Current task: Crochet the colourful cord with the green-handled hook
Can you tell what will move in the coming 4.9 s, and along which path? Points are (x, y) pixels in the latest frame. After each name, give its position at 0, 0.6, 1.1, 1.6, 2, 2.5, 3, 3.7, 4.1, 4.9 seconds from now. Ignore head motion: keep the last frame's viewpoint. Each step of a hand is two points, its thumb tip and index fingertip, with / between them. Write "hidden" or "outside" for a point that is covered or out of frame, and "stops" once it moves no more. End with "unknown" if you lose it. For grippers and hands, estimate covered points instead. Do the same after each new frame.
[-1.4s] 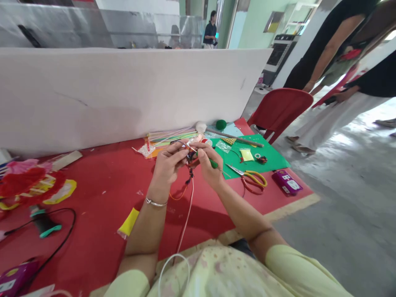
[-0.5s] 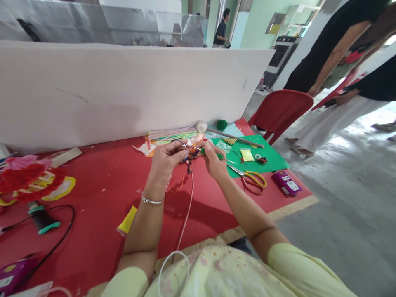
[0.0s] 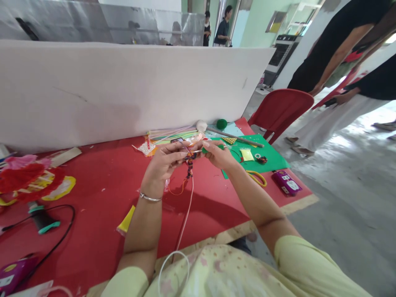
green-handled crochet hook: (217, 148) (219, 144) (217, 148) (219, 148) (220, 150) (204, 167) (212, 159) (215, 155) (206, 164) (214, 162)
colourful crocheted cord: (190, 163) (193, 161) (193, 164) (186, 166) (190, 165) (188, 160) (192, 165) (192, 167) (190, 165) (185, 170)
left hand: (188, 154)/(188, 144) (191, 153)/(190, 146) (189, 152)/(189, 144) (189, 151)/(188, 146) (187, 150)/(186, 145) (189, 149)/(186, 143) (190, 156)/(191, 149) (192, 153)/(193, 146) (195, 150)/(190, 140) (187, 156)/(189, 150)
right hand: (203, 143)/(194, 150) (205, 140)/(199, 151) (201, 143)/(194, 149) (201, 147)/(197, 155) (201, 145)/(196, 154) (192, 159)/(189, 156) (198, 159)/(195, 161) (201, 146)/(196, 156) (198, 154)/(193, 157) (200, 168)/(198, 159)

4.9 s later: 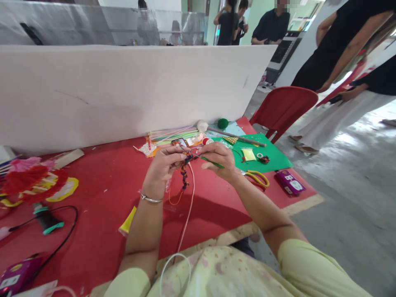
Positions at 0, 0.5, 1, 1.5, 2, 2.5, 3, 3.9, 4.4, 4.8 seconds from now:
green-handled crochet hook: (215, 163) (220, 161) (220, 162) (211, 158) (211, 157) (211, 153) (212, 153) (208, 154) (206, 158) (210, 148)
colourful crocheted cord: (185, 171) (186, 172) (186, 174) (191, 167) (191, 167) (190, 163) (188, 161) (189, 159) (189, 159) (183, 161)
left hand: (187, 157)/(189, 151) (189, 160)/(192, 154) (188, 162)/(193, 155) (193, 154)/(194, 147) (188, 152)/(187, 147) (188, 151)/(186, 148) (186, 150)/(185, 146) (183, 148)/(185, 146) (186, 147)/(184, 143) (187, 150)/(186, 146)
right hand: (200, 169)/(198, 160) (205, 167)/(202, 162) (206, 168)/(203, 165) (201, 147)/(192, 153) (198, 147)/(194, 160) (196, 141)/(191, 157) (198, 141)/(191, 155) (191, 144)/(190, 155) (194, 146)/(189, 156) (197, 140)/(190, 147)

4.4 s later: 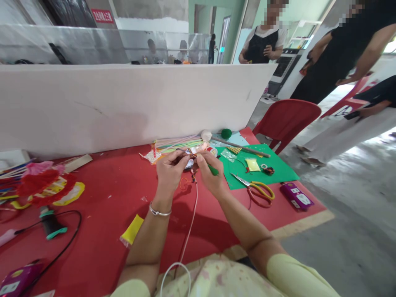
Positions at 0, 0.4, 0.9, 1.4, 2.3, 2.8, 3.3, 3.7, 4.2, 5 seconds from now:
green-handled crochet hook: (211, 167) (214, 158) (214, 153) (211, 159) (183, 141) (184, 142) (185, 143) (191, 151) (203, 173) (206, 181)
colourful crocheted cord: (194, 168) (188, 170) (196, 170) (193, 172) (175, 164) (170, 167) (172, 167) (179, 170) (188, 180) (188, 187)
left hand: (191, 157)/(189, 152) (193, 160)/(191, 156) (192, 164)/(194, 157) (188, 156)/(187, 155) (166, 145)/(164, 146) (167, 145)/(165, 146) (167, 146)/(165, 147) (174, 151)/(172, 151) (185, 168)/(184, 167) (188, 182)/(185, 178)
right hand: (199, 156)/(194, 165) (202, 150)/(195, 156) (200, 152)/(195, 159) (195, 158)/(192, 161) (189, 160)/(185, 155) (194, 159)/(193, 152) (183, 168)/(194, 153) (192, 164)/(191, 160) (190, 168)/(189, 176) (197, 176)/(192, 183)

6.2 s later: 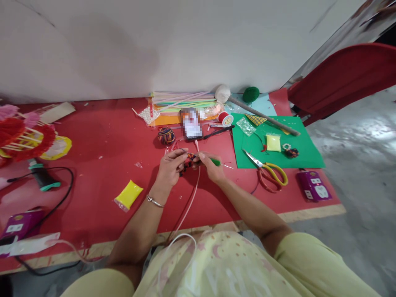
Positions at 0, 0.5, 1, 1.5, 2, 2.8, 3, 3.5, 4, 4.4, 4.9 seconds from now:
green-handled crochet hook: (213, 161) (212, 163) (213, 164) (216, 161) (221, 159) (217, 139) (213, 134) (227, 125) (236, 123) (242, 118) (239, 123)
colourful crocheted cord: (189, 163) (188, 163) (189, 164) (191, 163) (194, 164) (199, 167) (198, 159) (200, 164) (206, 157) (205, 150) (200, 144)
left hand: (188, 156)/(187, 151) (189, 156)/(187, 155) (190, 156)/(188, 154) (186, 155)/(185, 146) (176, 151)/(172, 141) (154, 153)/(153, 146) (187, 156)/(185, 159) (204, 173)/(204, 166) (190, 183)/(192, 174) (176, 171)/(180, 162) (174, 159)/(170, 152)
right hand: (200, 154)/(195, 161) (198, 159)/(193, 165) (201, 156)/(194, 165) (206, 150)/(197, 160) (216, 146)/(204, 155) (219, 127)/(214, 142) (214, 120)/(212, 138) (228, 113)/(229, 128) (237, 109)/(239, 127) (246, 107)/(246, 121) (241, 112)/(241, 127)

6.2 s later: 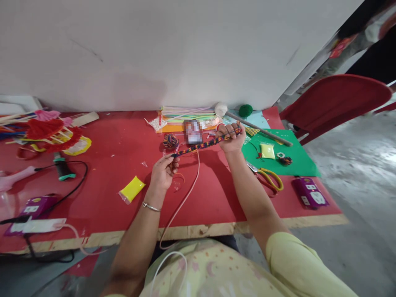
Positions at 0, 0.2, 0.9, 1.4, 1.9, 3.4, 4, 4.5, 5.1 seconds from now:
green-handled crochet hook: (230, 132) (229, 133) (224, 133) (224, 134) (222, 137) (200, 155) (179, 163) (173, 167) (165, 161)
colourful crocheted cord: (198, 147) (198, 148) (194, 146) (193, 146) (193, 146) (185, 159) (191, 154) (195, 154) (197, 143)
left hand: (174, 159)/(173, 157) (172, 160)/(172, 158) (173, 155)/(167, 153) (171, 154)/(169, 155) (167, 154)/(170, 152) (189, 148)/(187, 149) (182, 150)/(180, 153) (187, 152)/(181, 156) (175, 149)/(169, 153)
right hand: (237, 120)/(237, 136) (234, 121)/(236, 136) (229, 121)/(231, 136) (233, 119)/(231, 137) (225, 125)/(227, 139) (186, 151)/(190, 157) (191, 150)/(188, 150) (192, 149)/(192, 148) (215, 139)/(211, 137)

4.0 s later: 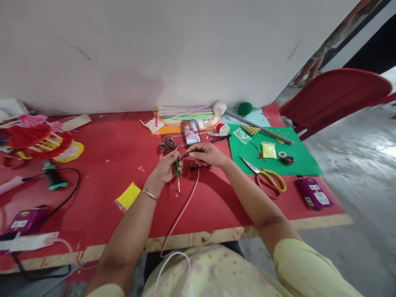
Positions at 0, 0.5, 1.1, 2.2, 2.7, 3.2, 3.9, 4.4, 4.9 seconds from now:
green-handled crochet hook: (178, 168) (172, 173) (162, 167) stops
colourful crocheted cord: (191, 158) (194, 158) (196, 146) (197, 151) (199, 151) (195, 147) (197, 146) (197, 145) (188, 158)
left hand: (181, 154)/(178, 157) (186, 156)/(179, 161) (173, 153)/(167, 157) (171, 153)/(165, 157) (169, 153)/(164, 156) (166, 153)/(160, 155) (167, 152)/(160, 156) (166, 152)/(160, 157) (172, 160)/(169, 163)
right hand: (190, 154)/(187, 153) (191, 153)/(190, 152) (215, 141)/(211, 139) (213, 153)/(212, 150) (221, 147)/(219, 150) (223, 148)/(221, 146) (230, 140)/(233, 137) (231, 140)/(233, 140) (204, 158)/(202, 148)

